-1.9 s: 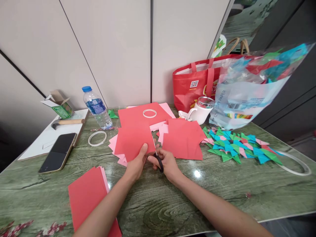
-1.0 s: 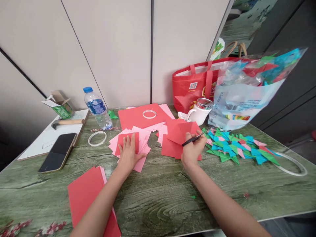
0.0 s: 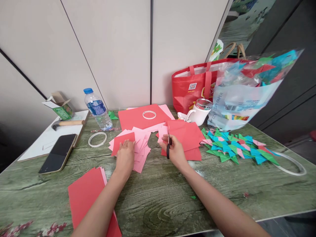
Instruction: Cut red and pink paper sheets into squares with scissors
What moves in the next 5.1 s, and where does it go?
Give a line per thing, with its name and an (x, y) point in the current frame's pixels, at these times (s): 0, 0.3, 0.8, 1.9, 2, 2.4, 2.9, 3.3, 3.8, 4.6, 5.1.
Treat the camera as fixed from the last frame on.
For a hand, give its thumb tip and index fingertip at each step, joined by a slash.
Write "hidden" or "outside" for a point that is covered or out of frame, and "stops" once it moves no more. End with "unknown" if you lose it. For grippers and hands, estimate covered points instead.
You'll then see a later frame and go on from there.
black-handled scissors: (169, 144) (169, 143) (173, 141) (177, 142) (178, 141) (174, 142) (171, 144) (167, 146) (151, 165) (153, 162) (153, 163)
creased red paper sheet: (124, 142) (144, 148) (150, 142) (158, 136) (157, 134) (149, 131) (141, 136) (132, 134) (128, 133) (134, 137) (134, 139)
left hand: (135, 143)/(135, 144) (126, 143)/(131, 148) (130, 138)/(145, 134) (127, 137)/(145, 134) (135, 138)/(146, 136) (142, 147)/(145, 132) (141, 142)/(136, 136) (134, 138)/(127, 131) (131, 137)/(132, 131) (141, 146)/(146, 149) (141, 147)/(146, 149)
right hand: (160, 143)/(164, 137) (160, 144)/(162, 137) (162, 143)/(166, 139) (166, 140)/(170, 137) (168, 139)/(172, 136) (163, 142)/(167, 139) (162, 143)/(165, 140) (157, 149)/(157, 142) (144, 177)/(141, 169) (145, 173)/(144, 165) (145, 176)/(144, 165)

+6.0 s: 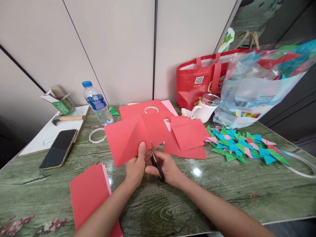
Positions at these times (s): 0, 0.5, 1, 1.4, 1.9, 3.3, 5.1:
black-handled scissors: (155, 161) (155, 161) (157, 160) (156, 159) (156, 158) (158, 157) (183, 143)
creased red paper sheet: (136, 136) (136, 136) (140, 137) (140, 137) (140, 137) (145, 138) (151, 138)
left hand: (143, 145)/(147, 145) (143, 146)/(148, 146) (146, 146)/(148, 145) (146, 146)/(149, 145) (146, 146)/(148, 146) (148, 148)/(153, 150) unknown
right hand: (146, 174)/(149, 164) (146, 173)/(149, 165) (147, 174)/(149, 158) (146, 172)/(150, 158) (146, 171)/(150, 159) (147, 165)/(154, 161) (173, 138)/(177, 136)

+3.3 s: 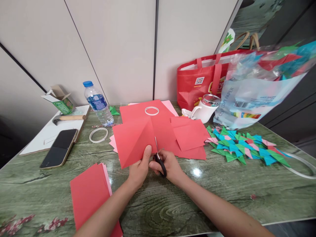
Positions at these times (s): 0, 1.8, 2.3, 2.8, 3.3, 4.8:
black-handled scissors: (159, 157) (183, 143) (154, 162) (156, 160) stops
creased red paper sheet: (145, 138) (152, 138) (127, 129) (135, 132) (138, 133) (138, 135)
right hand: (147, 165)/(154, 161) (174, 138)/(177, 137) (148, 177)/(147, 163) (149, 172)/(148, 164) (149, 170)/(150, 161) (148, 168)/(151, 162)

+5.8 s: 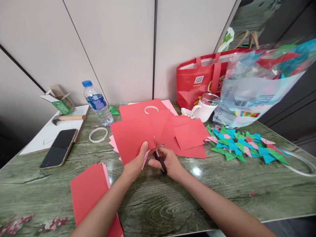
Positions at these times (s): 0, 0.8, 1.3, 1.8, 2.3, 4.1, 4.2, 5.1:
black-handled scissors: (158, 155) (158, 154) (159, 154) (158, 154) (160, 153) (160, 150) (160, 150) (169, 143)
creased red paper sheet: (143, 134) (145, 135) (145, 134) (145, 134) (150, 136) hidden hidden (151, 135)
right hand: (149, 165)/(150, 157) (148, 163)/(154, 157) (149, 162)/(151, 155) (149, 161)/(151, 156) (150, 161)/(151, 157) (151, 156)/(154, 152) (151, 155)/(154, 151) (161, 143)/(161, 142)

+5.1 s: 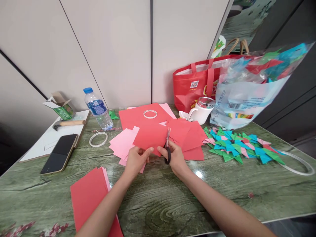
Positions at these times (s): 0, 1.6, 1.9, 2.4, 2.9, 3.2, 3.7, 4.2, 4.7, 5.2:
black-handled scissors: (167, 146) (163, 149) (162, 150) (171, 145) (170, 145) (169, 145) (181, 139) (150, 168) (151, 167) (154, 161)
creased red paper sheet: (150, 138) (186, 131) stops
creased pink paper sheet: (127, 141) (132, 139) (151, 144) (151, 140) (145, 141) (145, 141) (140, 134) (133, 134) (132, 136) (131, 139)
left hand: (152, 148)/(148, 154) (130, 142)/(130, 145) (134, 150)/(140, 146) (136, 145)/(136, 137) unknown
right hand: (160, 146)/(160, 145) (156, 148)/(155, 151) (160, 144)/(155, 148) (161, 145)/(162, 142) (162, 146)/(161, 139) (162, 146)/(161, 136) (172, 137)/(175, 131) (145, 182)/(139, 174) (145, 181)/(143, 174) (147, 172)/(145, 165)

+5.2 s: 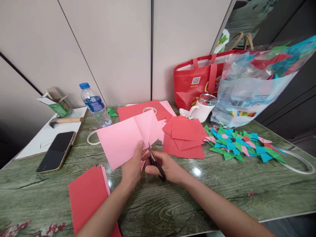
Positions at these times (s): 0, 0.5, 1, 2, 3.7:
right hand: (146, 172)/(144, 164) (145, 178)/(144, 166) (145, 178)/(145, 166) (144, 176)/(144, 164) (143, 174)/(147, 170)

